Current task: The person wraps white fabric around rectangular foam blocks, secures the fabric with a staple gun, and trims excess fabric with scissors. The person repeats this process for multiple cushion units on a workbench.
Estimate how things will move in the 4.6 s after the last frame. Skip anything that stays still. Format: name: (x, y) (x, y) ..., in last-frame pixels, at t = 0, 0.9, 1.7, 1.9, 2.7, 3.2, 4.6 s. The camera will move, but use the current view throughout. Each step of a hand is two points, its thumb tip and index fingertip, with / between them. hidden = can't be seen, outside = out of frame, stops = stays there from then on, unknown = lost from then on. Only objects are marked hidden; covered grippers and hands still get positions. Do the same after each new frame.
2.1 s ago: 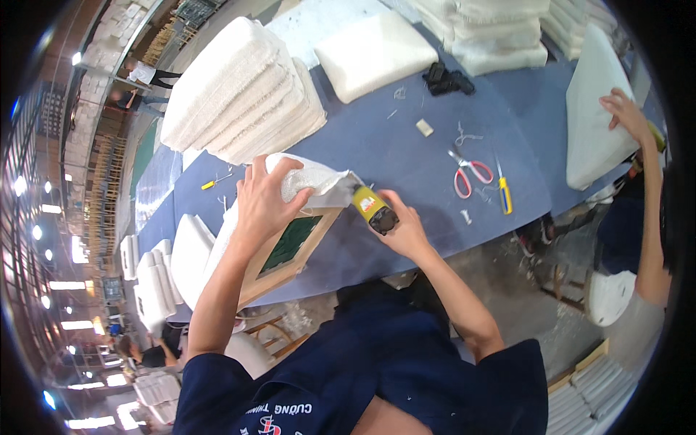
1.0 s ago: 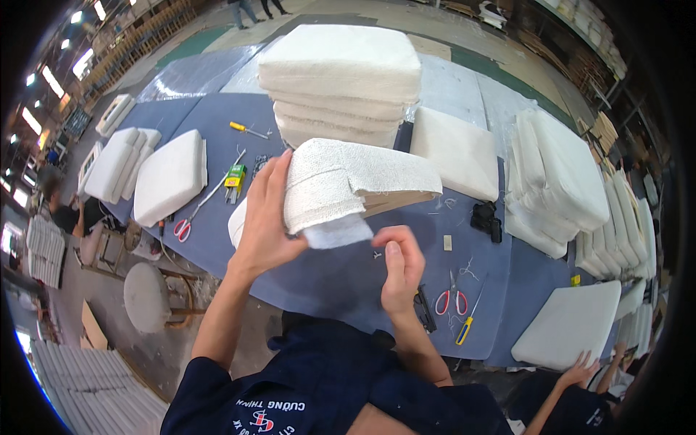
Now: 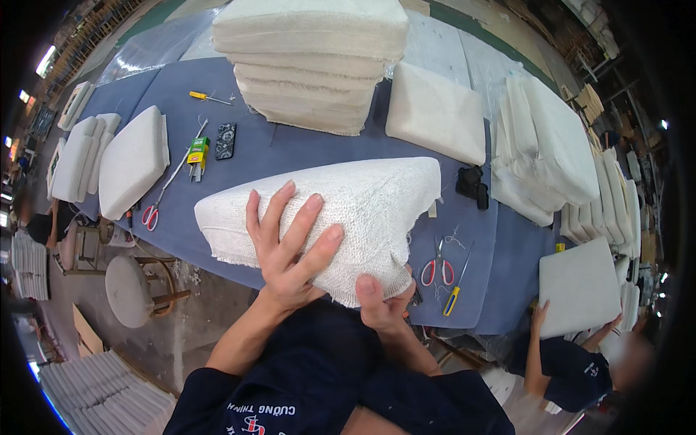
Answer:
white fabric-covered seat cushion with wooden base: (324, 223) (322, 144) (310, 145) (321, 151) (342, 134) (309, 177) (300, 177)
yellow and black pneumatic staple gun: (414, 296) (414, 296) (401, 233) (412, 220) (390, 238) (395, 277) (395, 277)
left hand: (350, 260)/(343, 230) (341, 116)/(361, 84) (337, 100)/(344, 64) (352, 115)/(375, 78) (300, 170)/(309, 104) (268, 196)/(300, 151) (402, 161)/(420, 132)
right hand: (352, 283)/(359, 243) (342, 130)/(320, 135) (389, 250)/(403, 230) (361, 222)/(379, 195) (380, 244)/(400, 220) (401, 222)/(379, 214) (380, 215)/(388, 199)

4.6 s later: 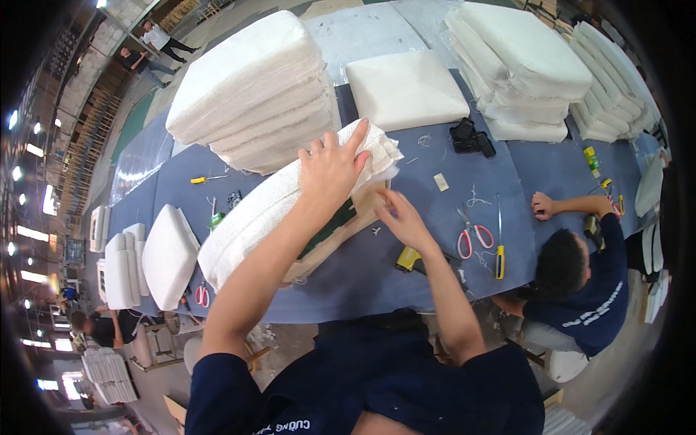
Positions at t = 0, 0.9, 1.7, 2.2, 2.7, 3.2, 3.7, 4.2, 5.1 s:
white fabric-covered seat cushion with wooden base: (302, 212) (302, 221) (287, 208) (290, 208) (288, 198) (292, 206) stops
yellow and black pneumatic staple gun: (418, 262) (397, 205) (357, 187) (354, 183) (348, 175) (362, 280) (372, 291) (362, 306) (228, 284)
left hand: (365, 157)/(365, 123) (353, 178)/(369, 133) (321, 156)/(329, 121) (313, 169)/(330, 125) (290, 155)/(296, 130) (309, 261)/(313, 253) (231, 250)/(226, 247) (228, 266)/(225, 262) (239, 297)/(235, 274)
right hand: (380, 213)/(383, 195) (378, 216)/(385, 197) (343, 202)/(349, 188) (336, 196)/(341, 187) (340, 185)/(339, 179) (424, 271)/(405, 236) (382, 298)/(394, 295) (356, 314)/(367, 306) (265, 293)/(248, 275)

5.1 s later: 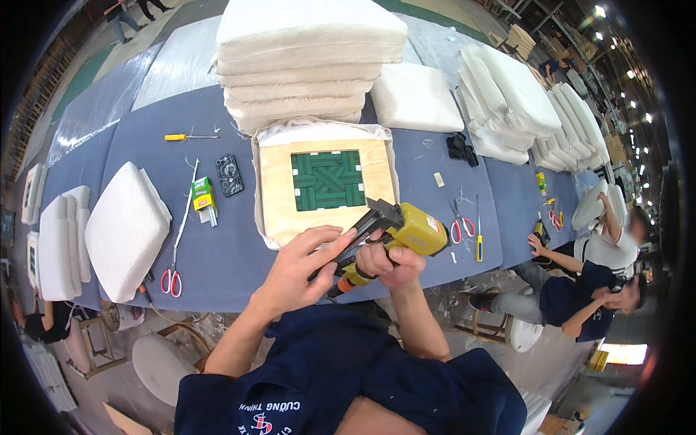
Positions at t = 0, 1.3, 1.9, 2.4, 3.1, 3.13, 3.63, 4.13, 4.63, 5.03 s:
white fabric-covered seat cushion with wooden base: (326, 183) (323, 188) (328, 219) (325, 199) (323, 198) (322, 199) (321, 201) (320, 197) (327, 204) (315, 197)
yellow and black pneumatic staple gun: (394, 237) (423, 221) (425, 255) (387, 233) (384, 205) (388, 205) (407, 200) (401, 191) (386, 206) (386, 198)
left hand: (329, 267)/(352, 233) (253, 143)/(246, 131) (233, 198)/(244, 197) (400, 129)/(402, 132) (384, 154)/(397, 127) (385, 157)/(400, 129) (381, 173)/(412, 141) (367, 161)/(380, 133) (364, 185)/(397, 148) (350, 178)/(371, 147)
right hand: (399, 252)/(372, 234) (410, 224)/(422, 219) (408, 251)/(414, 243) (375, 239)/(389, 224) (375, 218)/(390, 201) (380, 218)/(391, 204) (393, 206)/(395, 198) (389, 199)/(391, 187) (372, 217)/(374, 205) (374, 208)/(375, 196)

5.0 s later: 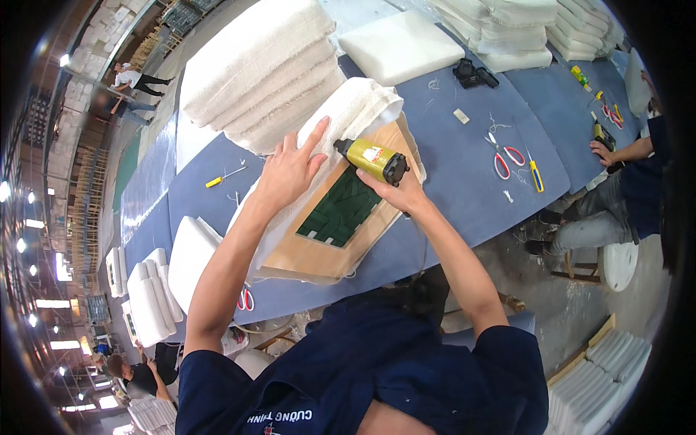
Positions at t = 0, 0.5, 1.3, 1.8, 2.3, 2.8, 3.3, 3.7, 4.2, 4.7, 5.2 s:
white fabric-covered seat cushion with wooden base: (326, 185) (334, 184) (316, 189) (321, 189) (314, 191) (314, 194) (309, 196) (309, 197) (310, 198) (307, 201) (308, 194)
yellow and black pneumatic staple gun: (372, 160) (362, 179) (343, 192) (335, 201) (328, 196) (322, 215) (319, 221) (313, 230) (318, 231) (299, 254) (300, 262)
left hand: (323, 157)/(326, 120) (317, 166)/(324, 123) (288, 178)/(292, 139) (296, 197)/(296, 154) (278, 201)/(279, 168) (281, 212)/(282, 169) (253, 210)/(253, 178) (276, 233)/(268, 189) (250, 227)/(247, 195) (265, 252)/(255, 204) (269, 262)/(254, 205)
right hand: (359, 175)/(363, 163) (348, 196)/(350, 181) (329, 209)/(335, 196) (319, 219)/(325, 205) (314, 214)/(321, 209) (309, 238)/(317, 216) (307, 241)/(311, 226) (306, 252)/(311, 228) (308, 253)/(312, 228) (297, 264)/(297, 243) (302, 271)/(301, 249)

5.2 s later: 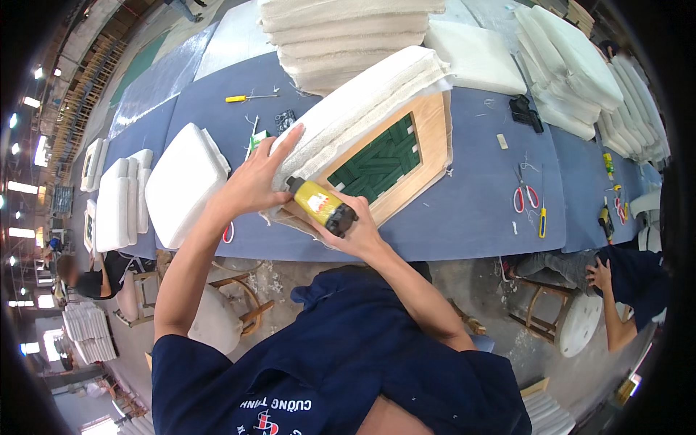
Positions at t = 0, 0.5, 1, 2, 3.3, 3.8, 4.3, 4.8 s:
white fabric-covered seat cushion with wooden base: (361, 141) (359, 145) (391, 161) (411, 168) (368, 176) (368, 180) (351, 162) (352, 151)
yellow and black pneumatic staple gun: (322, 207) (371, 169) (455, 196) (479, 214) stops
left hand: (286, 196)/(300, 128) (290, 199)/(304, 131) (323, 233)/(313, 163) (426, 202)/(439, 166) (297, 190)/(303, 201) (293, 186)/(299, 189) (312, 204)/(327, 205) (357, 199)/(365, 198)
right hand: (320, 217)/(329, 193) (355, 183)/(360, 172) (442, 204)/(451, 196) (458, 193)/(443, 179) (416, 130)/(427, 117) (427, 181)/(440, 173) (396, 237)/(387, 196) (353, 264)/(371, 176)

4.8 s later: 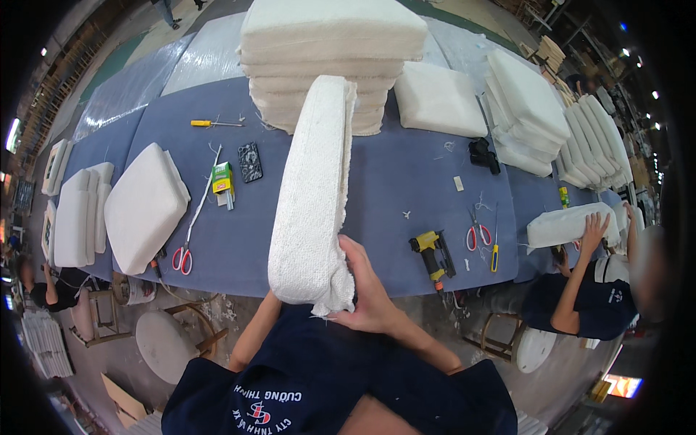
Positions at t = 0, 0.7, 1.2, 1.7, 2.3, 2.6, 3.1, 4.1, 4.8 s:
white fabric-covered seat cushion with wooden base: (315, 198) (333, 189) (311, 166) (309, 191) (318, 186) (320, 177) (333, 171) (328, 205) (320, 167)
small beige rectangular card: (458, 184) (458, 184) (458, 184) (458, 184) (458, 184) (458, 184) (456, 181) (408, 171) (413, 194)
left hand: (317, 240)/(324, 238) (267, 267)/(259, 169) (336, 174)/(343, 132) (336, 210)/(350, 166) (358, 195)/(392, 163) (383, 186)/(386, 136) (399, 176)/(385, 122) (405, 191)/(390, 139) (378, 129)/(380, 95)
right hand: (320, 313)/(339, 234) (428, 187)/(397, 172) (386, 186)/(371, 180) (404, 202)/(387, 201) (392, 204)/(381, 204) (382, 194)/(373, 195) (450, 184)/(460, 184) (411, 157)/(421, 171) (413, 261)/(433, 244)

